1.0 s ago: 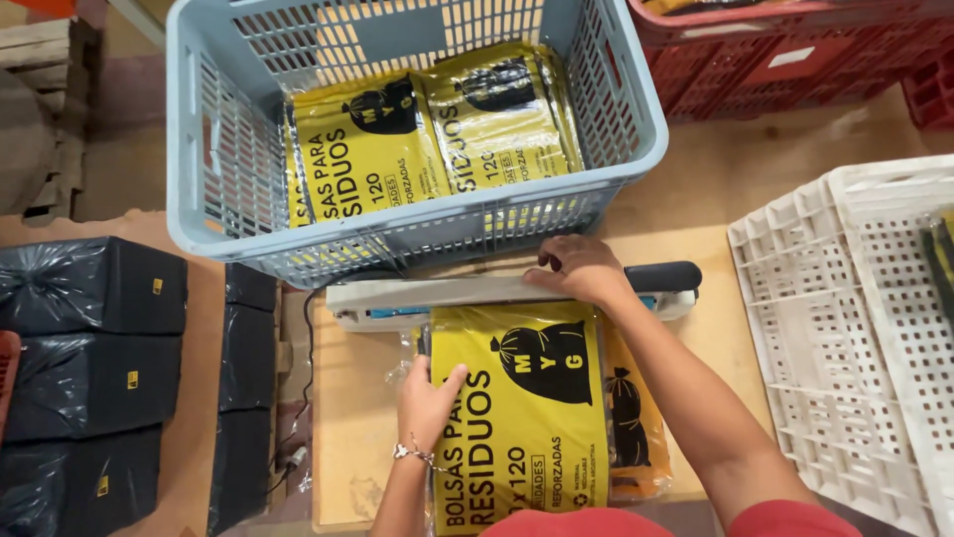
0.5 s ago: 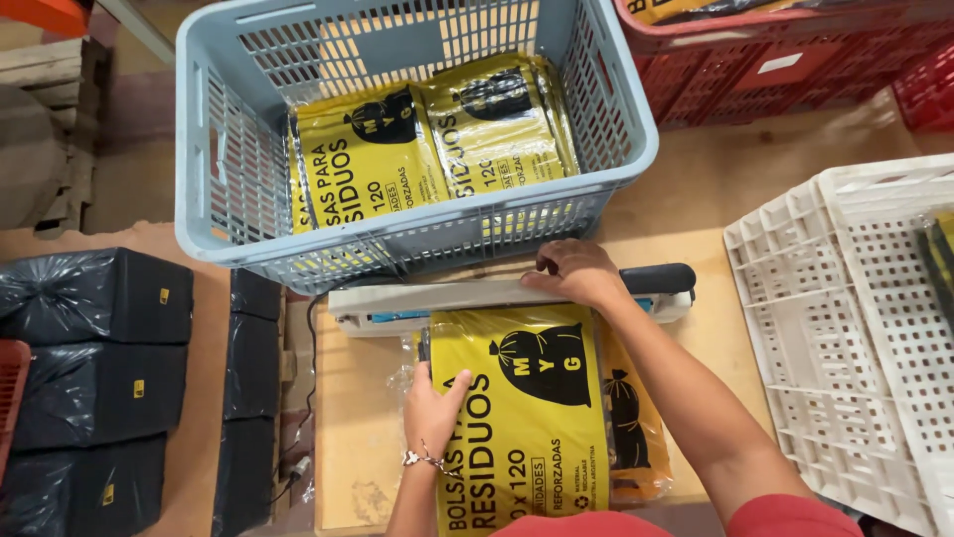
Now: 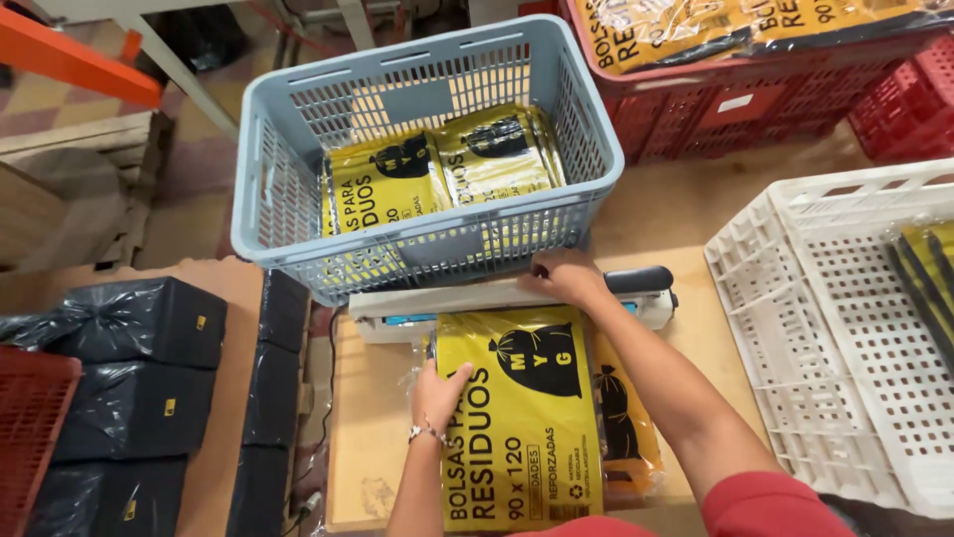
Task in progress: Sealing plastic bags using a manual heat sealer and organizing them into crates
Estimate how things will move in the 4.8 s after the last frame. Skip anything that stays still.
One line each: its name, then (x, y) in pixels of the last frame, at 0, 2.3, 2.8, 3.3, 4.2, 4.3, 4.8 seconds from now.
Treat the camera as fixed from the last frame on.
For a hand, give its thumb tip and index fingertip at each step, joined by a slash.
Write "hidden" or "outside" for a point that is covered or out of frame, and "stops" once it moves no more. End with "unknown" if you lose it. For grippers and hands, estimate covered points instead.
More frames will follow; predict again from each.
heat sealer lever with dark grip: (511, 292) hidden hidden (524, 267) stops
yellow pack of trash bags: (517, 418) hidden hidden hidden (921, 330) stops
yellow pack of trash bags: (385, 194) (393, 208) (399, 194) (354, 45) (536, 431) (536, 426) (536, 423)
left hand: (472, 365)/(452, 370) (366, 183)/(334, 193) (380, 181)/(350, 184) (371, 53)/(361, 39) (444, 336)/(449, 337) (449, 329)/(455, 333) (442, 335)/(448, 340)

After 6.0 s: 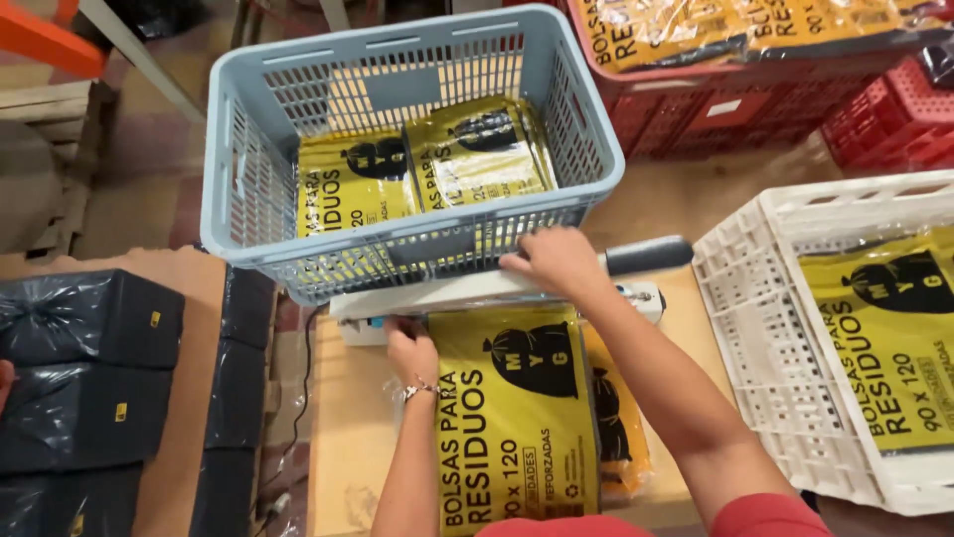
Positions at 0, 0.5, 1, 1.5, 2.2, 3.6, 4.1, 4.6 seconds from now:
yellow pack of trash bags: (514, 421) (512, 405) (510, 408) (507, 409) (517, 416) (845, 335) stops
yellow pack of trash bags: (480, 161) (480, 161) (480, 161) (480, 161) (480, 161) (480, 161) (495, 162) (467, 101)
left hand: (415, 324)/(410, 323) (438, 348)/(426, 350) (453, 370)/(440, 381) (453, 367)/(437, 368) (455, 385)/(452, 385) (404, 186)/(399, 189) (461, 143)/(420, 158) (464, 107)/(450, 105)
right hand: (504, 259)/(530, 258) (501, 278)/(526, 273) (503, 276)/(526, 273) (502, 276)/(525, 274) (593, 346)/(603, 312) unknown

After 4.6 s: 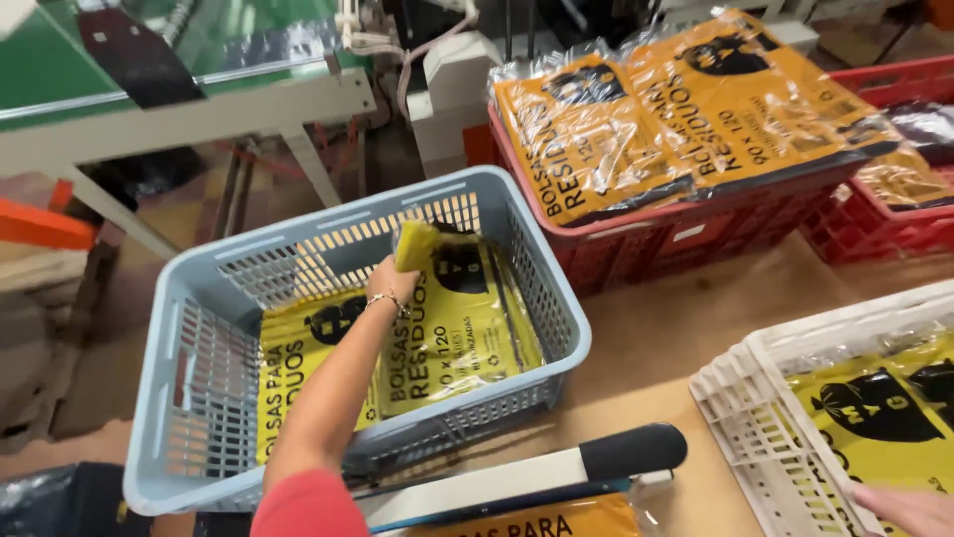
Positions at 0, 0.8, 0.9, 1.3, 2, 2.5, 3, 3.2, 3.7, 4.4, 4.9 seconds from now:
yellow pack of trash bags: (414, 276) outside outside outside outside outside outside outside outside stops
left hand: (418, 271)/(406, 267) outside outside (404, 528)/outside (401, 526)/(400, 522) (406, 531)/(411, 525) (405, 529)/(397, 521) (403, 527)/(393, 532) (403, 527)/(392, 534) outside outside
right hand: outside/(826, 475) outside outside (576, 504)/(573, 500) (570, 489)/(574, 486) (575, 482)/(587, 482) (556, 507)/(561, 509) (489, 491)/(508, 483) (493, 479)/(519, 465) stops

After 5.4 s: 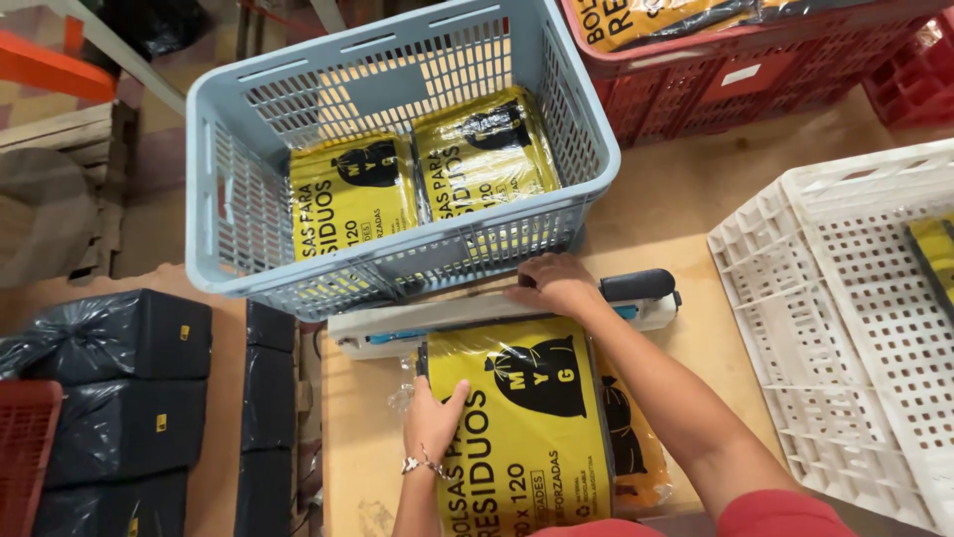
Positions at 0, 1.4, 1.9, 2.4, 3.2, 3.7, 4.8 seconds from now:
heat sealer lever with dark grip: (501, 304) (512, 285) stops
yellow pack of trash bags: (353, 198) (353, 198) (360, 212) (374, 224) (543, 277) (520, 448) (523, 434)
left hand: (467, 383)/(437, 385) (429, 157)/(420, 156) (346, 213)/(327, 214) (339, 209)/(317, 212) (368, 360)/(316, 316) (429, 362)/(436, 357) (434, 351)/(432, 346)

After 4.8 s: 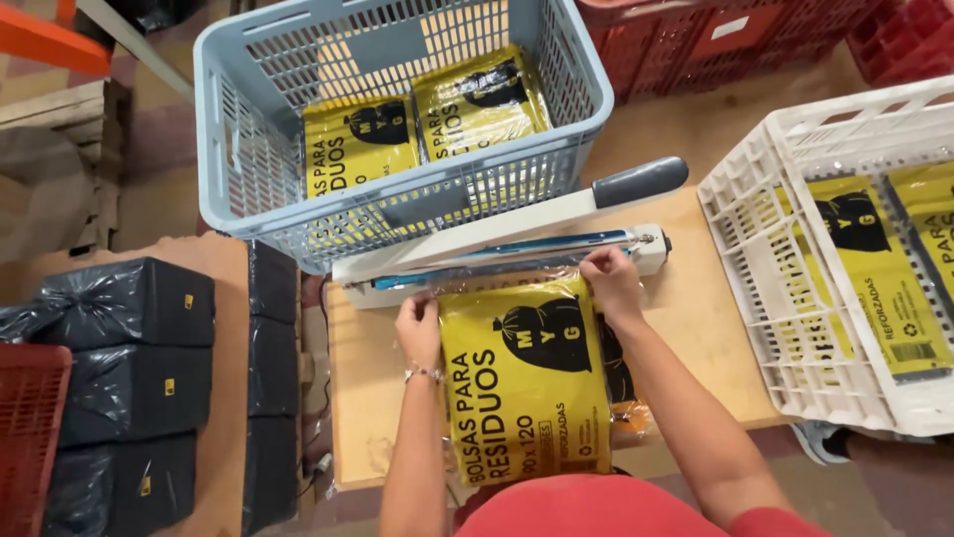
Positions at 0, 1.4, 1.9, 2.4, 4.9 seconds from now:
heat sealer lever with dark grip: (513, 225) (500, 242) (501, 247) (501, 250) (511, 229)
left hand: (438, 302)/(435, 297) (426, 281)/(419, 292) (456, 311)/(438, 320) (461, 327)/(446, 330) (324, 178)/(314, 173)
right hand: (580, 265)/(582, 261) (498, 230)/(516, 234) (489, 237)/(516, 231) (494, 241)/(520, 235) unknown

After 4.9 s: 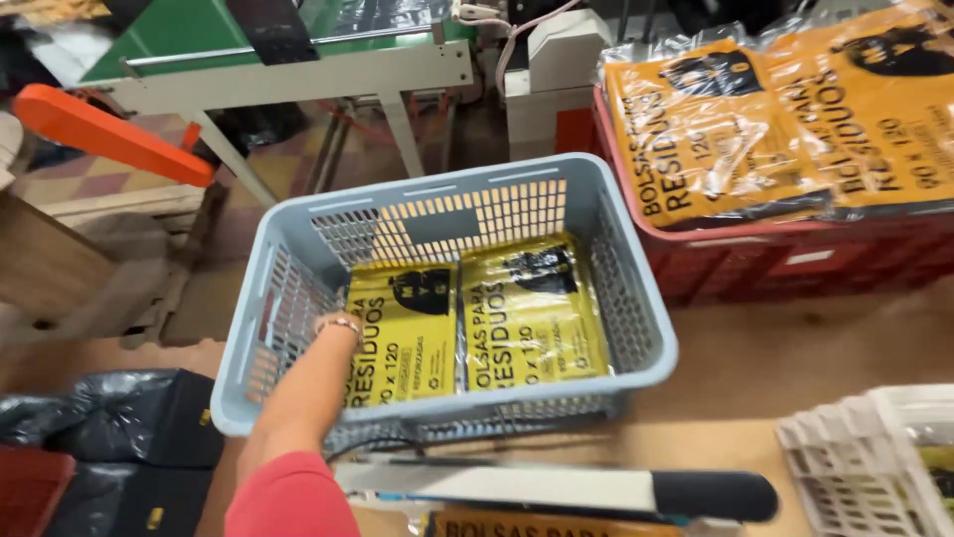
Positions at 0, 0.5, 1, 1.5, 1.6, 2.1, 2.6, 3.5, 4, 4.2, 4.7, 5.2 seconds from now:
heat sealer lever with dark grip: (559, 488) (559, 488) (559, 488) (559, 488) (559, 488) (559, 488) (559, 488) (559, 488) (537, 496) stops
yellow pack of trash bags: (402, 334) (400, 347) (384, 298) outside outside outside outside outside outside outside outside outside
left hand: (360, 344)/(351, 334) (374, 328)/(345, 340) (376, 276)/(369, 262) outside outside (445, 529)/(448, 530) (441, 515)/(446, 512) (439, 497)/(436, 488) (437, 497)/(425, 508) (433, 507)/(423, 514) outside outside

